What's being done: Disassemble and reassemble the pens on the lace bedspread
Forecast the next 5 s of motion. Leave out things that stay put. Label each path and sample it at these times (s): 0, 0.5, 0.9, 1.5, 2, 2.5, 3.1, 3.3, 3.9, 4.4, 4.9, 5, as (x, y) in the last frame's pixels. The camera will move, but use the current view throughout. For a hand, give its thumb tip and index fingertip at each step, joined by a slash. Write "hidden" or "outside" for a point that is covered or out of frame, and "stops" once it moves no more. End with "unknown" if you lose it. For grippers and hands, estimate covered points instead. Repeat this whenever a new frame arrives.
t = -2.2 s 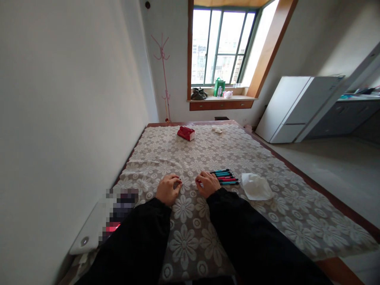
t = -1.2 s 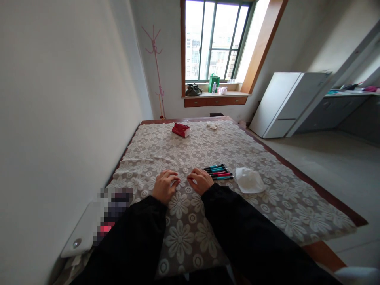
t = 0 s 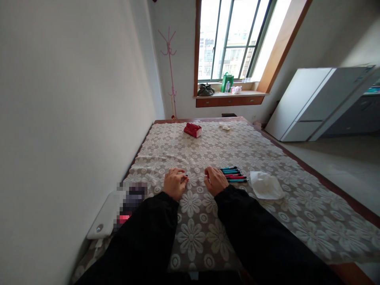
red pen: (183, 177) (185, 178) (186, 182) (194, 184) (195, 181) (194, 179) (195, 178) (194, 178) (195, 179) (194, 179) (185, 175) (185, 175)
left hand: (188, 179)/(188, 180) (187, 179)/(191, 178) (186, 185)/(192, 182) (194, 185)/(196, 185) (194, 181)/(195, 181) (191, 178)/(193, 177) (192, 179)/(194, 178) (191, 179)/(195, 175) (192, 180)/(193, 179) (192, 180)/(195, 178) (187, 175)/(190, 173) (186, 175)/(190, 173)
right hand: (205, 176)/(205, 176) (202, 184)/(197, 185) (203, 183)/(196, 185) (200, 184)/(197, 183) (200, 182)/(197, 182) (199, 180)/(198, 180) (200, 180)/(198, 178) (200, 180)/(198, 178) (200, 180)/(197, 180) (197, 183)/(196, 175) (201, 178)/(199, 174) (201, 179)/(199, 175)

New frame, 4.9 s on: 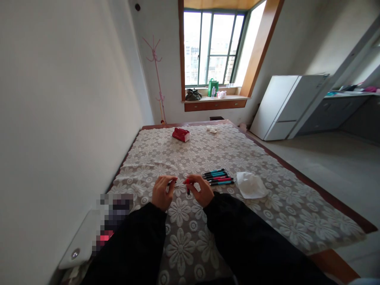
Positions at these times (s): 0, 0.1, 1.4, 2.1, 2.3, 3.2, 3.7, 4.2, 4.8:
red pen: (172, 182) (172, 183) (178, 183) stops
thin pen refill: hidden hidden hidden (199, 172) (198, 173) (201, 172) (194, 177) (195, 176) (205, 170)
left hand: (174, 182)/(177, 180) (173, 182)/(177, 180) (175, 187)/(178, 184) (179, 189)/(183, 182) (180, 189)/(183, 182) (178, 187)/(184, 182) stops
right hand: (188, 185)/(186, 180) (188, 185)/(186, 182) (188, 189)/(188, 189) (196, 174)/(198, 173) (196, 174)/(198, 173) (202, 172)/(199, 171) (194, 179)/(189, 178) (195, 176)/(193, 176) (203, 172)/(202, 172)

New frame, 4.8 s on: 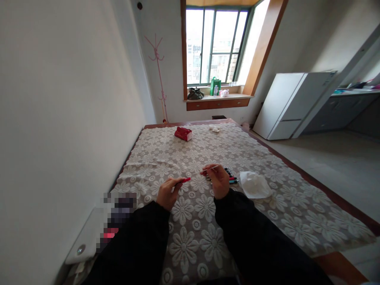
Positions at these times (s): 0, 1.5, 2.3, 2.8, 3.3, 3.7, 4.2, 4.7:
red pen: (183, 180) (183, 184) (173, 181) (176, 185) (179, 186) (182, 185) (168, 178) (171, 180)
thin pen refill: (209, 169) (193, 181) hidden hidden hidden hidden hidden hidden
black pen grip section: hidden hidden hidden hidden hidden hidden (176, 182) (187, 187)
left hand: (182, 184)/(185, 180) (183, 188)/(186, 185) (173, 179)/(176, 178) (178, 184)/(180, 183) (181, 186)/(184, 185) (184, 188)/(187, 185) (170, 177)/(170, 174) (175, 179)/(176, 176)
right hand: (206, 171)/(206, 171) (189, 185)/(188, 184) (186, 195)/(183, 196) (194, 180)/(195, 175) (193, 182)/(192, 176) (190, 186)/(189, 180) (179, 199)/(175, 187) (189, 187)/(187, 184)

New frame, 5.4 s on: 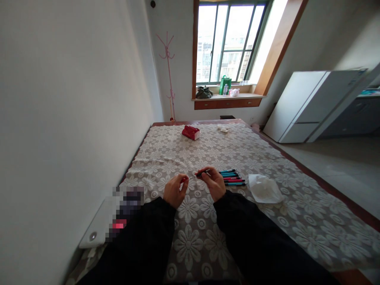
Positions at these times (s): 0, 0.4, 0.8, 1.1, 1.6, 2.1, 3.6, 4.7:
red pen: (184, 180) (184, 180) (188, 181) (190, 182) (191, 182) (192, 184) (193, 191) hidden
black pen grip section: (201, 173) (199, 174) (196, 179) (196, 180) (195, 181) (195, 184) hidden hidden
bunch of pens: (232, 178) (232, 178) (232, 178) (232, 178) (232, 178) (232, 178) (232, 178) (221, 180)
left hand: (187, 181)/(188, 181) (187, 181)/(187, 180) (189, 183)/(190, 181) (190, 185)/(190, 181) (190, 185)/(192, 184) (191, 186)/(193, 184) (193, 190)/(191, 202) (196, 192)/(200, 192)
right hand: (202, 175)/(203, 172) (201, 176)/(202, 173) (195, 182)/(196, 177) (194, 183)/(195, 180) (195, 182)/(196, 184) (196, 183)/(199, 188) (196, 188)/(200, 193) (222, 184)/(217, 179)

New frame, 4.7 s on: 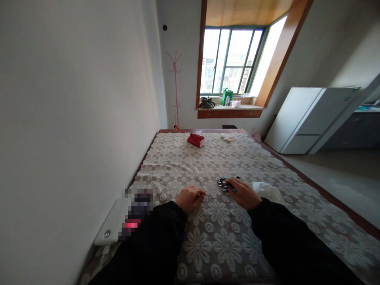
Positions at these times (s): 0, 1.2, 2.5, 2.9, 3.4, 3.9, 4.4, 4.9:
bunch of pens: (229, 184) (221, 173) (175, 177) (176, 176) (174, 178) stops
blue pen with black grip: hidden hidden hidden hidden (185, 174) (197, 184) stops
left hand: (204, 196)/(207, 197) (196, 185)/(198, 182) (181, 183)/(185, 171) (177, 183)/(180, 174) (187, 177)/(189, 173) (199, 185)/(199, 180) stops
right hand: (229, 189)/(224, 185) (217, 171)/(216, 167) (194, 196)/(193, 182) (196, 194)/(194, 182) (199, 188)/(198, 178) (200, 186)/(199, 183) (200, 186)/(197, 184) (200, 187)/(200, 182)

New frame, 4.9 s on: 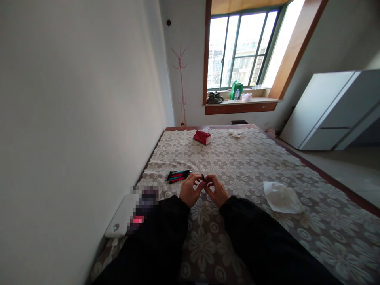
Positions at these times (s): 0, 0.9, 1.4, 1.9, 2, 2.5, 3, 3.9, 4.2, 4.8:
left hand: (204, 183)/(205, 180) (202, 181)/(202, 177) (203, 182)/(203, 179) (202, 182)/(202, 178) (202, 182)/(203, 181) (202, 185)/(202, 188) (200, 183)/(198, 190) (201, 183)/(201, 190) (202, 184)/(201, 189) (204, 186)/(202, 187)
right hand: (204, 185)/(205, 180) (209, 181)/(205, 179) (209, 181)/(208, 179) (207, 183)/(204, 181) (206, 183)/(204, 183) (209, 190)/(207, 190) (203, 188)/(204, 188) (207, 188)/(205, 184) stops

